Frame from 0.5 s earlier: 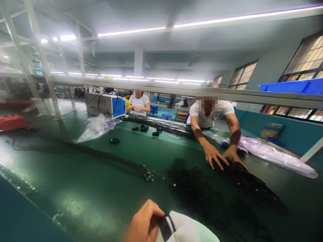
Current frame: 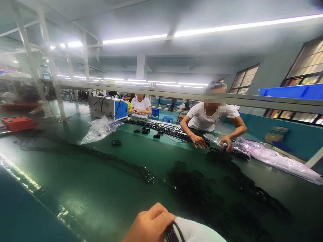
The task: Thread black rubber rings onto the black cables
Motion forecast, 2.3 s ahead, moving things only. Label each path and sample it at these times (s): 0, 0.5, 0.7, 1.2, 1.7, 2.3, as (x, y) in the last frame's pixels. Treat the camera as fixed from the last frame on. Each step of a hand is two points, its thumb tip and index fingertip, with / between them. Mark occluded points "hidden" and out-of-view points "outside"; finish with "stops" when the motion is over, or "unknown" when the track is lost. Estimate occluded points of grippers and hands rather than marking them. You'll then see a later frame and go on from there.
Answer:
coiled black cable: (173, 233) (167, 220) (164, 218) (162, 222) (162, 224) (190, 198)
left hand: (163, 225)/(175, 221) (157, 214)/(167, 216) (156, 211)/(166, 212) (158, 210)/(156, 207) (157, 211)/(155, 208) (161, 181)/(164, 181)

